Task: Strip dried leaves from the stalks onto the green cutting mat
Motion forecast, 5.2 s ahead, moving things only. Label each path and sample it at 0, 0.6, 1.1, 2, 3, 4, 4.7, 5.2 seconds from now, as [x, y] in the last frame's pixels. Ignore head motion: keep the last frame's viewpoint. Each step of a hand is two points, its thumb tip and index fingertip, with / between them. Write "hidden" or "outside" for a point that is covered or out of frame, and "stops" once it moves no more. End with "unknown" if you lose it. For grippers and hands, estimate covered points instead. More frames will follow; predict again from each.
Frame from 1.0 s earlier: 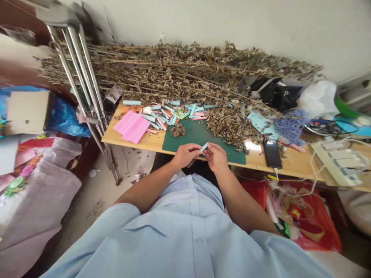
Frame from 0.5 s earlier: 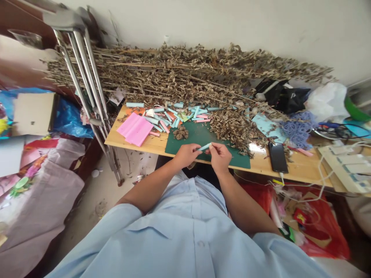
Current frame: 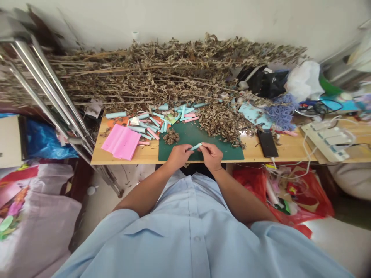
light blue rolled paper tube: [196, 147] [196, 146] [196, 149] [196, 152] [196, 147] [195, 146] [175, 150] [165, 149]
left hand: [193, 151]/[195, 150] [192, 151]/[193, 149] [194, 152]/[194, 149] [195, 154]/[195, 150] [193, 151]/[194, 149] [193, 151]/[193, 150] [171, 154]/[171, 153] [162, 153]/[161, 149]
right hand: [201, 147]/[201, 145] [201, 146]/[200, 141] [202, 148]/[201, 146] [202, 153]/[199, 152] [205, 144]/[199, 143] [205, 140]/[199, 140] [192, 143]/[190, 141] [179, 141]/[178, 140]

